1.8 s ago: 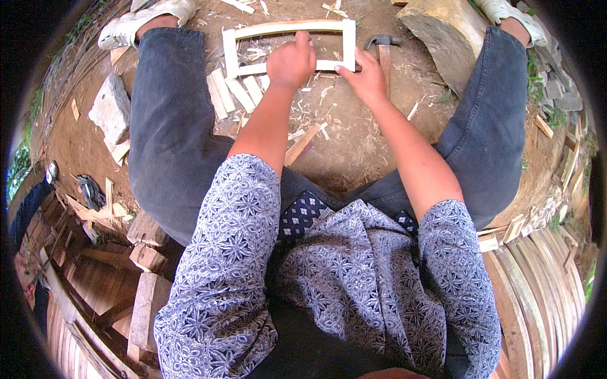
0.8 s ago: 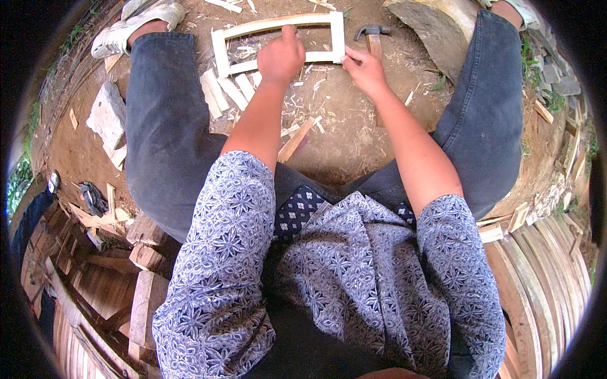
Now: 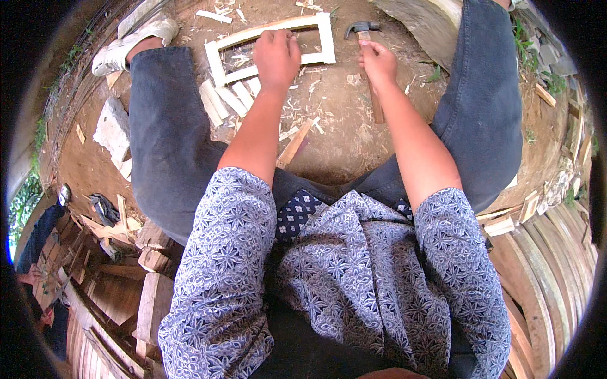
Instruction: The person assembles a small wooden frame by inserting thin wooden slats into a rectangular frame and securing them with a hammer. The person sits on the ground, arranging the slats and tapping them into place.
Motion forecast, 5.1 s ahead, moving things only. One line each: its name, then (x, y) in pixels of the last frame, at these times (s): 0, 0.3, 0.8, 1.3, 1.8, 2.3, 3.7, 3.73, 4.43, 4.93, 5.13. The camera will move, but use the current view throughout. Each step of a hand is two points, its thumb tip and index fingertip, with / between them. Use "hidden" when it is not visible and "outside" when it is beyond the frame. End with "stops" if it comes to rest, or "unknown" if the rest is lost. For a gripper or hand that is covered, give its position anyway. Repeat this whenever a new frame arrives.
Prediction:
rectangular wooden frame: (270, 48) (252, 31) stops
claw hammer with wooden handle: (369, 64) (365, 64) (363, 63) (364, 61) (364, 62) (363, 60) (331, 64) (332, 64) (334, 67) (334, 59) (326, 69)
left hand: (293, 38)/(288, 36) (315, 58)/(311, 56) (293, 49)/(290, 45) (307, 33)/(304, 31) (304, 36)/(302, 32) (305, 36)/(304, 32) (309, 39)/(308, 35) (310, 40)/(308, 34) (314, 43)/(307, 25) stops
right hand: (363, 45)/(361, 44) (357, 51)/(369, 49) (354, 61)/(368, 56) (355, 59)/(367, 56) (353, 59)/(368, 57) (354, 62)/(369, 57) (338, 69)/(335, 60) (338, 69)/(336, 61) (337, 67)/(337, 61) (338, 66)/(335, 55) (334, 64)/(335, 56)

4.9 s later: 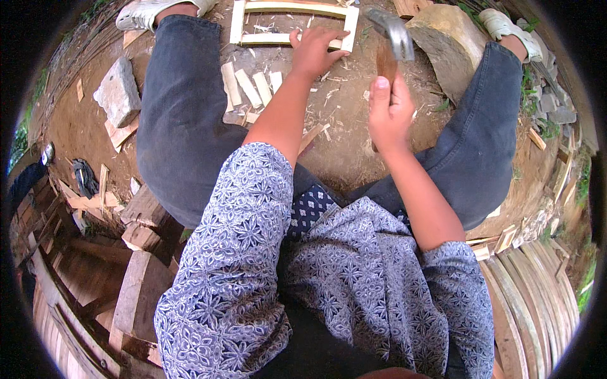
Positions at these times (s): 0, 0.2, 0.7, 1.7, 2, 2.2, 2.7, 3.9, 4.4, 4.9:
rectangular wooden frame: (294, 24) (293, 26) (293, 25) (292, 22) (294, 23) (295, 23) (292, 24) (302, 21) (308, 7) (314, 28)
claw hammer with wooden handle: (386, 72) (370, 79) (385, 78) (395, 72) (381, 80) (379, 84) (386, 74) (371, 83) (420, 81) (407, 84)
left hand: (346, 53)/(345, 36) (348, 52)/(347, 34) (347, 54)/(346, 34) (328, 54)/(345, 34) (323, 50)/(345, 30) (321, 53)/(346, 33) (319, 49)/(344, 30) (315, 39)/(322, 20) (309, 13)/(309, 1) (320, 49)/(319, 34)
right hand: (373, 79)/(370, 69) (366, 77)/(367, 70) (373, 86)/(373, 75) (380, 79)/(377, 78) (374, 79)/(373, 75) (370, 83)/(370, 77) (376, 68)/(377, 66) (362, 78)/(366, 76) (420, 50)/(410, 43) (404, 53)/(399, 58)

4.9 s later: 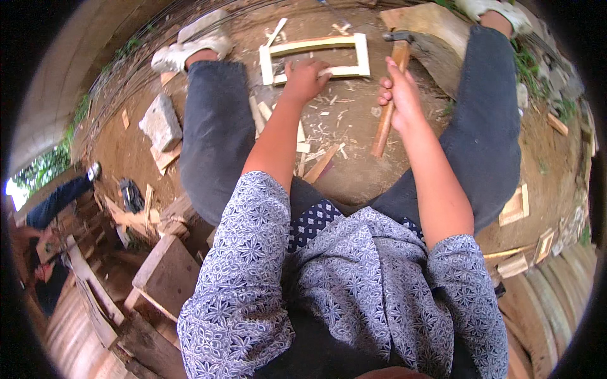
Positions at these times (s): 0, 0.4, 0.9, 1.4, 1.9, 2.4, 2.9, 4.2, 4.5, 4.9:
rectangular wooden frame: (315, 58) (317, 59) (332, 57) stops
claw hammer with wooden handle: (393, 90) (374, 103) (372, 101) (365, 100) (359, 124) (339, 119) stops
thin pale wooden slat: (267, 112) (269, 107) (273, 102) (277, 96) (299, 62) (305, 69) (306, 60) stops
thin pale wooden slat: (283, 117) (283, 117) (283, 117) hidden hidden hidden hidden hidden hidden (273, 104)
left hand: (325, 75)/(322, 62) (283, 78)/(270, 72) (286, 106)/(268, 105) (284, 96)/(270, 94) (293, 50)/(285, 43) (300, 65)/(299, 69) (280, 73)/(278, 74) (258, 108)/(241, 110) (268, 102)/(254, 107) (282, 103)/(267, 104)
right hand: (389, 63)/(389, 69) (370, 79)/(371, 84) (365, 79)/(366, 85) (355, 97)/(363, 85) (356, 125)/(361, 115) (305, 70)/(318, 74) (309, 60)/(314, 61) (306, 56)/(312, 58) (327, 61)/(328, 69) (315, 82)/(316, 89)

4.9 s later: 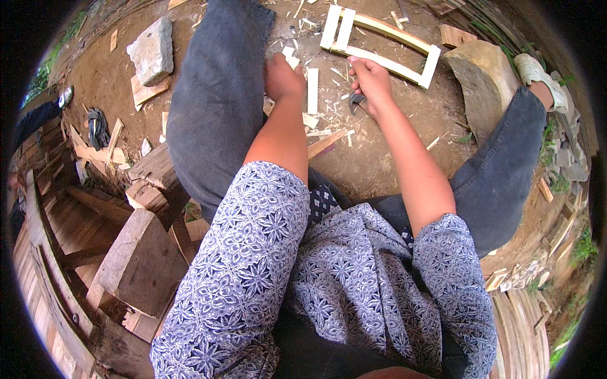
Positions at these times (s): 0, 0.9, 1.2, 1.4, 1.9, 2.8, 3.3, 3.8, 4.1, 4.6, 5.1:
thin pale wooden slat: (292, 63) (364, 36) stops
left hand: (300, 66)/(282, 61) (346, 44)/(336, 31) (349, 45)/(339, 29) (348, 45)/(339, 29) (347, 46)/(340, 31) (349, 46)/(339, 33) (322, 29)/(316, 26) (355, 37)/(343, 24) (351, 37)/(340, 25) stops
right hand: (351, 59)/(347, 66) (363, 45)/(366, 45) (361, 41)/(362, 45) (360, 43)/(362, 45) (360, 43)/(362, 43) (361, 43)/(365, 41) stops

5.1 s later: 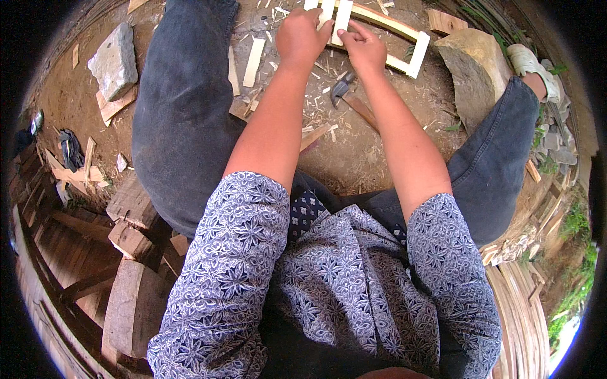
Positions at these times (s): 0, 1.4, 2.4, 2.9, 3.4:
thin pale wooden slat: (253, 63) (261, 47) (358, 28) stops
left hand: (330, 24)/(320, 13) (268, 46)/(254, 45) (301, 21)/(295, 14) (304, 20)/(296, 14) (283, 52)/(270, 53)
right hand: (338, 33)/(348, 23) (375, 33)/(372, 32) (358, 29)/(361, 24) stops

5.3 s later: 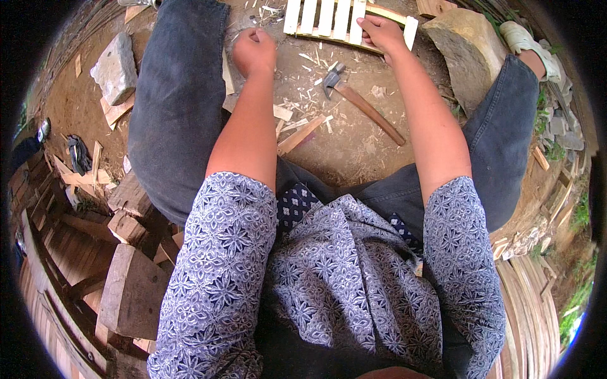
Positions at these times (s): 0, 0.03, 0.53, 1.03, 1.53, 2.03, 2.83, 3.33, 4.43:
thin pale wooden slat: (228, 74) (228, 74) (229, 68) (230, 63) (351, 21) (380, 26) (368, 34) (373, 32) (373, 32)
thin pale wooden slat: (282, 113) (282, 113) (282, 113) (282, 113) (282, 113) (282, 113) (282, 113) (289, 114) (398, 30)
left hand: (261, 32)/(258, 32) (258, 34)/(255, 33) (245, 60)/(230, 58) (245, 64)/(227, 68) (344, 22)/(343, 13) (335, 29)/(334, 23) (257, 33)/(248, 30) (270, 104)/(270, 99) outside
right hand: (357, 21)/(360, 20) (357, 21)/(360, 20) (364, 18)/(365, 20) (350, 24)/(349, 28) (358, 17)/(352, 13) (379, 26)/(380, 28) (371, 27)/(369, 30) (377, 25)/(375, 27) (384, 35)/(399, 36)

